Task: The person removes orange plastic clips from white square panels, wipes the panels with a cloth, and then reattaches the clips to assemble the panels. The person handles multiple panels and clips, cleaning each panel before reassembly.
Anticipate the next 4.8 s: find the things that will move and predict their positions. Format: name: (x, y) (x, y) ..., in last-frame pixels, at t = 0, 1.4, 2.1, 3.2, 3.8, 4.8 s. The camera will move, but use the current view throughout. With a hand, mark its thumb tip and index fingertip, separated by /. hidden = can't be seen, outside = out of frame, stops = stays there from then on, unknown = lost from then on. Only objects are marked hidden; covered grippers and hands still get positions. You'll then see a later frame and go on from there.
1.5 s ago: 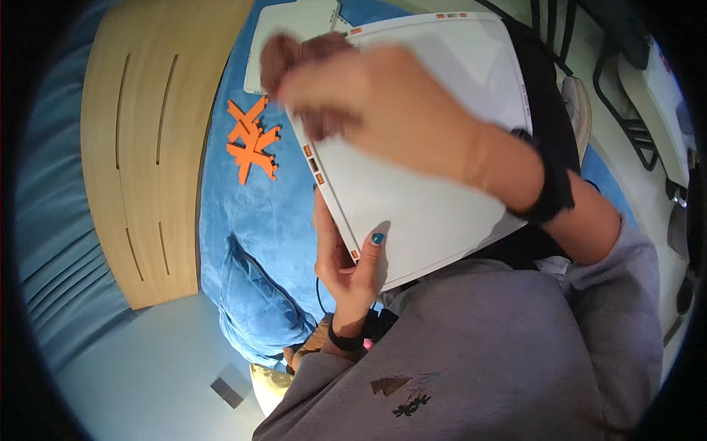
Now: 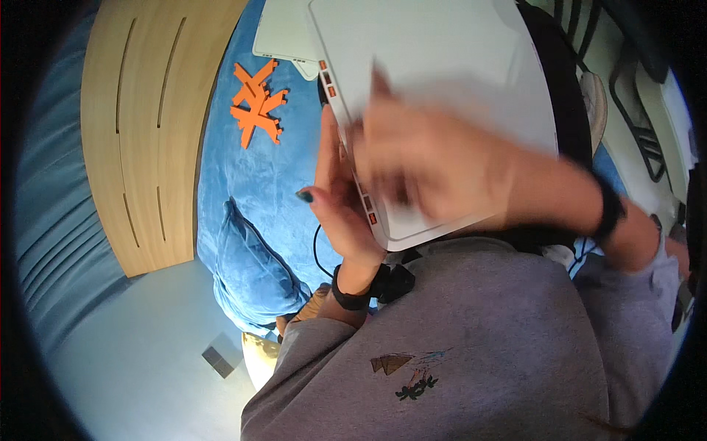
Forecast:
brown cleaning cloth: (376, 154) (546, 121) (554, 99) (443, 177) (522, 131) (340, 56)
white panel with orange clips: (436, 88) (433, 116) (435, 104) (437, 109) (421, 116) (429, 123)
left hand: (293, 194)/(324, 110) (316, 209)/(320, 114) (319, 167)/(317, 99) (335, 185)/(319, 117) (345, 187)/(319, 116) (331, 170)/(315, 121)
right hand: (403, 176)/(382, 180) (556, 135)/(547, 96) (568, 115)/(557, 70) (452, 208)/(452, 181) (526, 160)/(515, 139) (369, 75)/(345, 69)

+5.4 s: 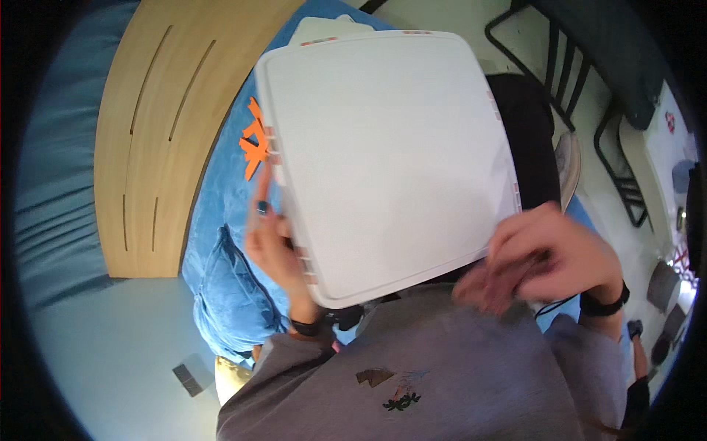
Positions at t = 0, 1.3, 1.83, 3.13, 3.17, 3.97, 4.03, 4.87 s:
brown cleaning cloth: (495, 284) (551, 177) (517, 263) (470, 265) (469, 265) (427, 221) (453, 205) (543, 190)
white panel with orange clips: (387, 160) (364, 188) (299, 91) stops
white square panel: (326, 29) (326, 29) (307, 64) (194, 181) (192, 193) (152, 273) (141, 270) (405, 194)
left hand: (265, 206)/(261, 171) (361, 258)/(383, 246) (315, 107)/(321, 112) (208, 226)/(207, 214) (208, 240)/(206, 228) (225, 314)/(218, 299) (227, 307)/(223, 286) (339, 216)/(352, 209)
right hand: (522, 289)/(514, 273) (547, 185)/(543, 157) (522, 275)/(513, 253) (466, 246)/(448, 256) (465, 248)/(447, 258) (455, 152)/(415, 176) (484, 149)/(443, 167) (579, 165)/(536, 143)

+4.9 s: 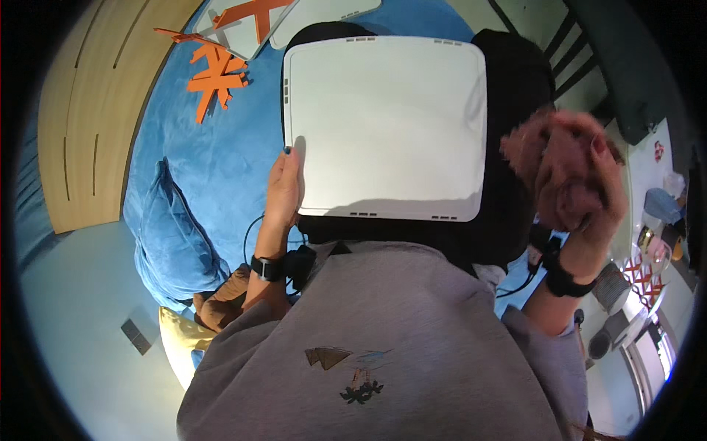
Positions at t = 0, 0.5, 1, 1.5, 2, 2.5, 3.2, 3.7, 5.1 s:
brown cleaning cloth: (556, 165) (404, 113) (392, 138) (435, 193) (521, 175) (549, 164) (504, 163) (477, 94) (430, 143)
white square panel: (384, 128) (361, 118) (347, 107) (342, 129) (490, 172) (521, 183) (538, 189) (554, 206) (502, 207)
left hand: (287, 150)/(304, 142) (315, 145)/(318, 135) (320, 143)/(324, 139) (315, 150)/(320, 139) (426, 170)/(429, 158) (415, 114)/(431, 118) (414, 120)/(432, 130) (437, 133)/(460, 143) (415, 125)/(441, 166)
right hand: (605, 155)/(558, 111) (389, 149)/(385, 132) (397, 160)/(389, 152) (460, 214)/(446, 203) (511, 194)/(529, 175) (545, 175)/(544, 144) (495, 205)/(494, 166) (473, 149)/(470, 108) (447, 189)/(421, 165)

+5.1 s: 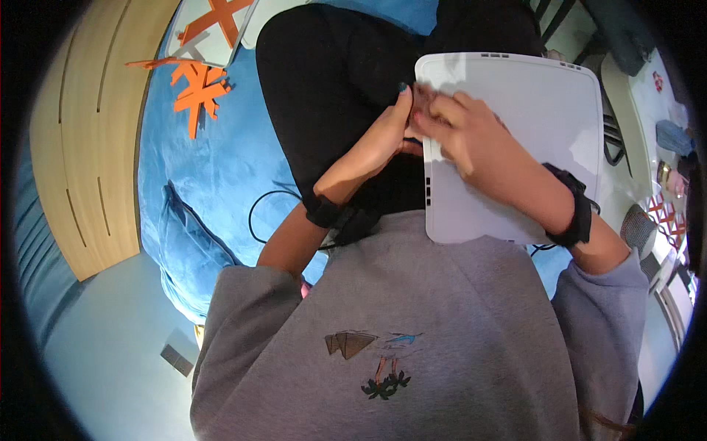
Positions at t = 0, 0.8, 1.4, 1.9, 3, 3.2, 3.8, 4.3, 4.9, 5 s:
brown cleaning cloth: (423, 101) (584, 177) (549, 110) (423, 113) (527, 150) (527, 226) (571, 187) (574, 166) (425, 33) (426, 32)
white square panel: (511, 149) (472, 121) (451, 113) (460, 119) (417, 129) (419, 116) (497, 102) (472, 105) (493, 109) (487, 106)
left hand: (403, 87)/(442, 123) (421, 121)/(400, 83) (419, 177)/(420, 132) (419, 191)/(422, 137) (353, 194)/(359, 159) (337, 180)/(345, 135) (472, 178)/(519, 171) (386, 48)/(398, 41) (386, 39)/(419, 36) (372, 41)/(413, 34)
right hand: (453, 146)/(419, 126) (591, 201)/(581, 182) (521, 139)/(518, 106) (451, 163)/(411, 134) (540, 196)/(520, 170) (548, 249)/(531, 231) (571, 150)/(558, 130) (555, 157)/(552, 139) (407, 85)/(404, 50) (413, 90)/(404, 52)

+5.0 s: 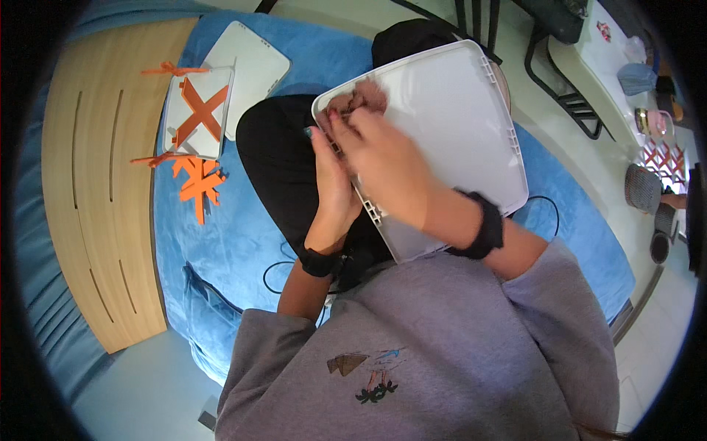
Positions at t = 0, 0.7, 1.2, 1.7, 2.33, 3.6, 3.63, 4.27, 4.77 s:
brown cleaning cloth: (356, 103) (454, 97) (403, 170) (403, 199) (453, 77) (382, 185) (385, 185) (566, 197) (524, 239)
white square panel: (425, 147) (418, 154) (419, 141) (391, 122) (334, 106) (528, 191) (527, 191) (332, 166) (327, 199)
left hand: (316, 126)/(348, 106) (318, 132)/(344, 114) (313, 132)/(338, 113) (276, 151)/(295, 129) (243, 185)/(241, 150) (483, 229)/(476, 226) (481, 230)/(475, 228) (234, 186)/(242, 174) (212, 398)/(221, 396)
right hand: (360, 155)/(343, 126) (447, 122)/(441, 99) (412, 191)/(393, 168) (405, 227)/(406, 215) (474, 81)/(463, 54) (475, 257)/(471, 230) (480, 254)/(477, 226) (556, 179)/(560, 182) unknown

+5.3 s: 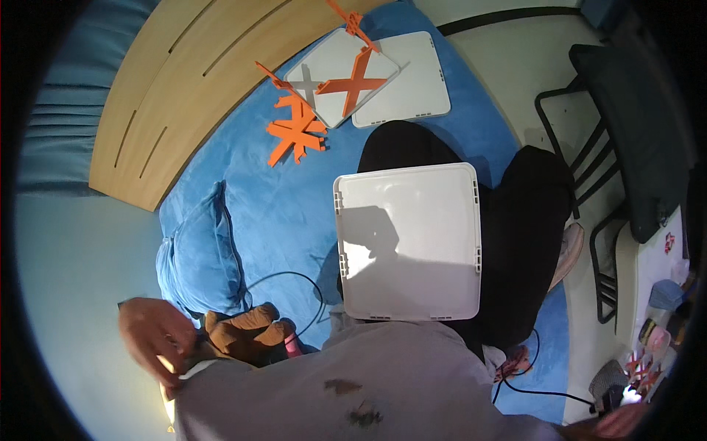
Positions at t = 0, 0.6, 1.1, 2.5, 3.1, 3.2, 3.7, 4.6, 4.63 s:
white panel with orange clips: (342, 77) (345, 74) (339, 83) (453, 209) (389, 205) (389, 205) hidden hidden hidden
white square panel: (409, 243) (408, 241) (506, 215) (669, 187) (543, 171) (509, 177) (458, 225) (455, 217) (456, 218)
left hand: (198, 328)/(200, 334) (343, 87)/(342, 74) (284, 87)/(290, 75) (416, 307)/(419, 296) (305, 261)/(366, 222) (295, 267)/(360, 210) (331, 278)/(364, 231) (355, 301)/(375, 247) (358, 305)/(382, 250)
right hand: (611, 426)/(610, 420) (464, 280)/(479, 275) (561, 265)/(555, 262) (657, 297)/(668, 277) (656, 266)/(645, 242) (647, 260)/(633, 238) (619, 260)/(595, 244) (578, 255)/(559, 244) (580, 254)/(561, 244)

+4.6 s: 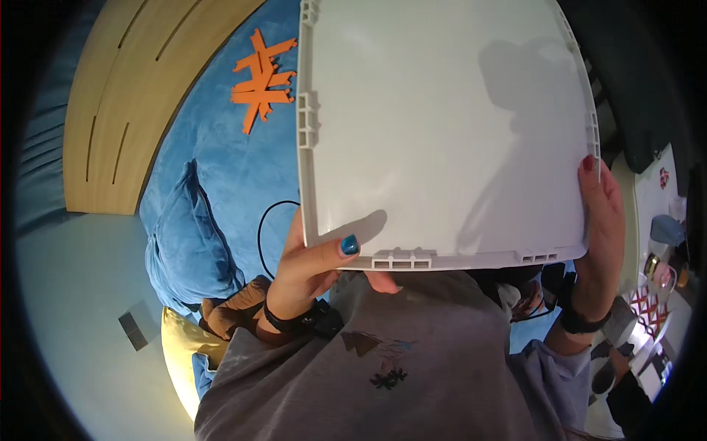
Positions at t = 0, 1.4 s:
white square panel: (445, 125) (431, 152)
left hand: (344, 243)/(364, 177) (335, 210)/(346, 185)
right hand: (592, 160)/(567, 155) (589, 211)/(592, 167)

